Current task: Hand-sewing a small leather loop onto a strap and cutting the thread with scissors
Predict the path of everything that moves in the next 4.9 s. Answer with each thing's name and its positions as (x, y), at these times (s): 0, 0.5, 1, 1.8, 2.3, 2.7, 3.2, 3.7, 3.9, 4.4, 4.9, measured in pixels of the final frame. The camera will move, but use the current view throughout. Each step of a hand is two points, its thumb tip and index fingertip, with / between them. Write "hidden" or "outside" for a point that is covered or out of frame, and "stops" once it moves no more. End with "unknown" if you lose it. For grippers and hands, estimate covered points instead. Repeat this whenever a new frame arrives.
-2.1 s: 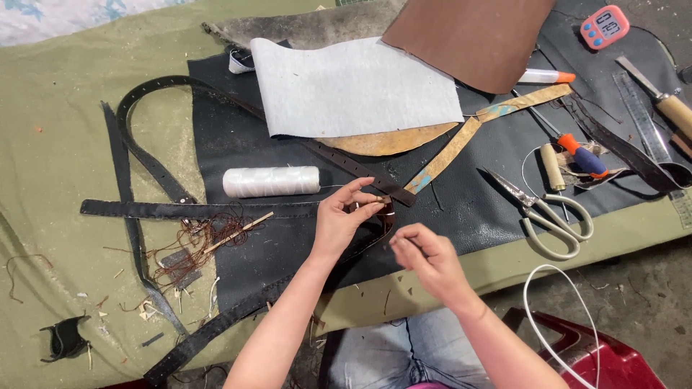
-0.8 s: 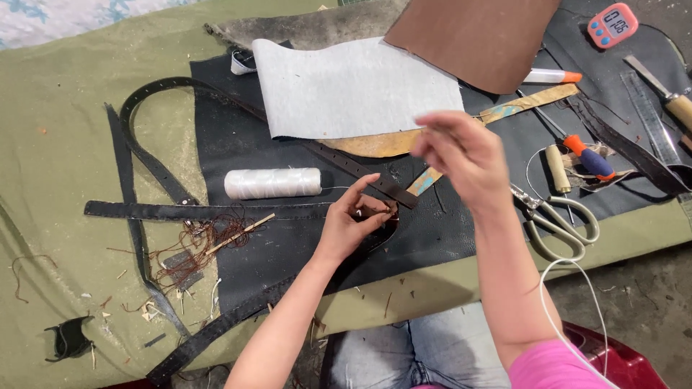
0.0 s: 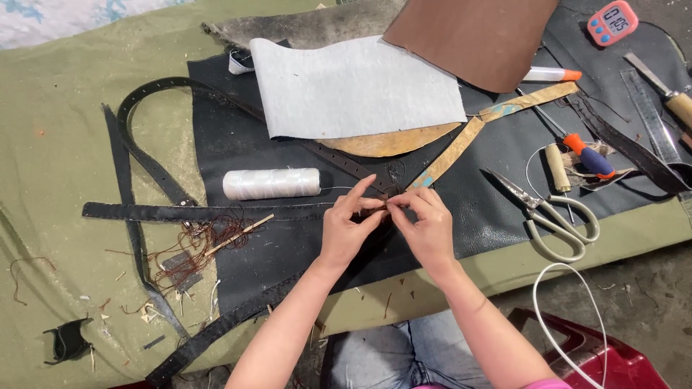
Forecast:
left hand: (382, 216)/(373, 176) (379, 207)/(376, 177) (375, 206)/(378, 175) (374, 204)/(360, 159) (379, 204)/(375, 169) (385, 196)/(385, 190) (381, 193)/(380, 191) (384, 199)/(383, 199) (384, 198)/(385, 197) (382, 193)/(382, 192) (387, 201)/(389, 197)

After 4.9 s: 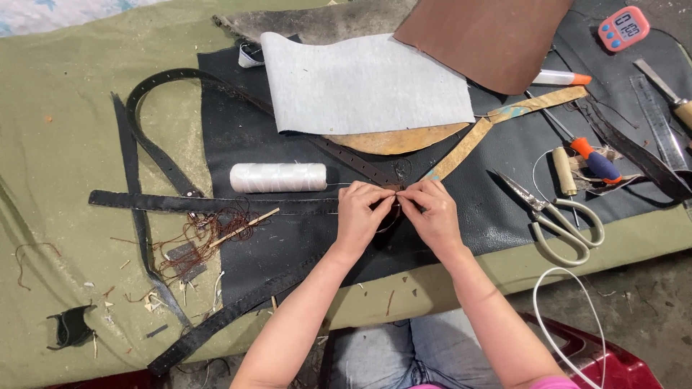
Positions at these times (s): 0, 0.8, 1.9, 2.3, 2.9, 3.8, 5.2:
needle with brown thread: (396, 193) (392, 198) (366, 199) (378, 199) (367, 216) (349, 186) (395, 257)
left hand: (393, 199)/(395, 195) (391, 207)/(391, 204) (367, 186)/(364, 177) (379, 200)/(377, 163) (372, 217)/(373, 172) (339, 189)/(358, 176) (293, 210)/(292, 197)
right hand: (400, 196)/(398, 195) (400, 198)/(398, 196) (397, 202)/(400, 195) (397, 203)/(399, 195) (397, 201)/(399, 197) (397, 201)/(401, 196) (406, 253)/(401, 252)

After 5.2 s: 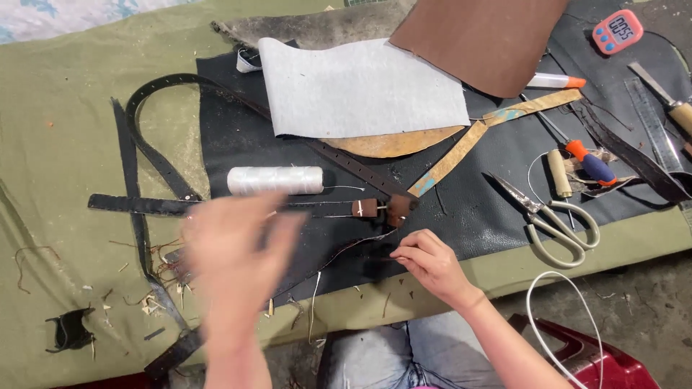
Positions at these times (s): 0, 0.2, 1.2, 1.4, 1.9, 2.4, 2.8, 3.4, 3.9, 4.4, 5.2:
needle with brown thread: (389, 257) (391, 255) (409, 214) (407, 212) (404, 213) (405, 218) (401, 217) (407, 226) (405, 206) (404, 210) (399, 210)
left hand: (287, 211)/(285, 197) (379, 223)/(385, 206) (396, 222)/(398, 214) (398, 222)/(397, 213) (395, 219)/(397, 214) (394, 223)/(394, 218) (391, 220)/(390, 216) (389, 210)/(387, 207) stops
right hand: (401, 254)/(395, 253) (398, 254)/(395, 252) (417, 217)/(415, 214) (416, 213)/(414, 212) (414, 213)/(412, 212) (413, 221)/(411, 217) (408, 217)/(404, 217) (422, 224)/(405, 230) (409, 207)/(408, 204) (407, 210)/(407, 211) (402, 211)/(404, 211)

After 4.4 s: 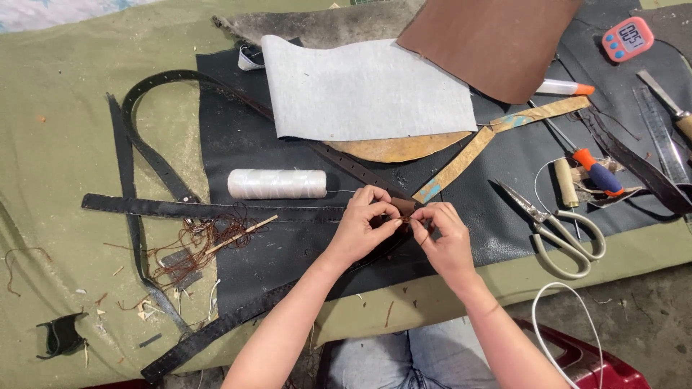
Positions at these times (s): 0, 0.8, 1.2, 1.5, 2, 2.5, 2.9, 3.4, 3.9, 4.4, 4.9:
needle with brown thread: (410, 218) (405, 219) (417, 247) (419, 250) (413, 250) (396, 252) (398, 219) (410, 220) stops
left hand: (399, 224)/(396, 221) (399, 220)/(396, 218) (394, 212)/(391, 211) (394, 211)/(392, 210) (392, 209)/(391, 206) (391, 207)/(389, 207) (397, 210)/(396, 209) (397, 213)/(399, 205) (399, 211)/(400, 210) (399, 217)/(400, 213) (399, 219)/(402, 213)
right hand: (413, 219)/(413, 219) (409, 219)/(410, 219) (427, 237)/(416, 238) (424, 246)/(415, 235) (414, 244)/(404, 232) (400, 253)/(388, 238) (413, 236)/(401, 241) (432, 207)/(427, 211) (427, 215)/(422, 218) stops

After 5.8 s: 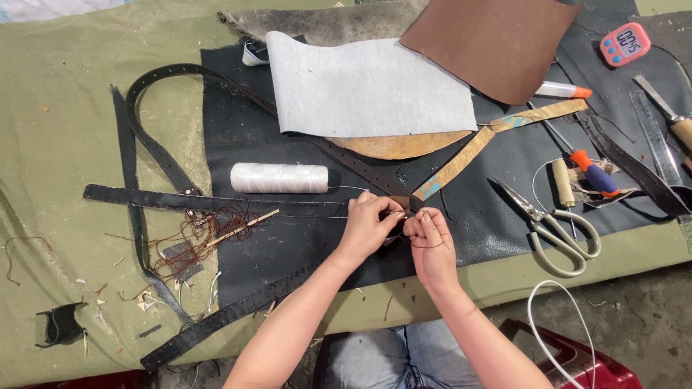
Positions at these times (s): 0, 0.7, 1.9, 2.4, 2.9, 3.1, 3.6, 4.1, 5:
needle with brown thread: (410, 219) (416, 250) (421, 284) (423, 189) (391, 179) (405, 170) (403, 203) (433, 177) (400, 196)
right hand: (424, 217)/(419, 216) (428, 259)/(418, 260) (436, 287)/(424, 280) (434, 194)/(424, 184) (395, 181)/(394, 173) (414, 159)/(412, 153) (396, 223)/(406, 205) (444, 177)/(446, 179) (406, 198)/(403, 194)

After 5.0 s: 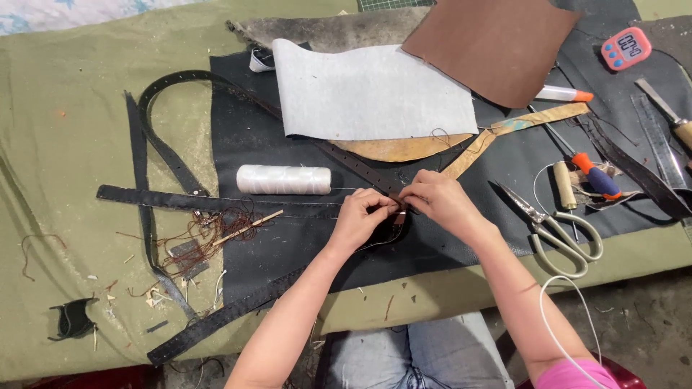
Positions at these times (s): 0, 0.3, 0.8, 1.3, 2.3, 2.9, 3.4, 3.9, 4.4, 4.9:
needle with brown thread: (401, 197) (393, 194) (398, 197) (400, 200) (399, 204) (399, 202) (390, 201) (380, 203) (362, 195) (306, 220)
left hand: (395, 211)/(395, 207) (393, 208)/(396, 203) (393, 206)/(396, 200) (391, 206)/(395, 201) (393, 205)/(396, 201) (394, 207)/(398, 201) (390, 207)/(393, 203) (378, 201)/(383, 203) (359, 208)/(363, 186) (292, 227)/(293, 223)
right hand: (407, 198)/(404, 195) (398, 196)/(395, 190) (403, 198)/(390, 179) (394, 221)/(399, 172) (403, 211)/(402, 206) (402, 209)/(402, 204) (399, 216)/(401, 196) (399, 208)/(400, 201) (401, 209)/(403, 202) (395, 212)/(399, 196)

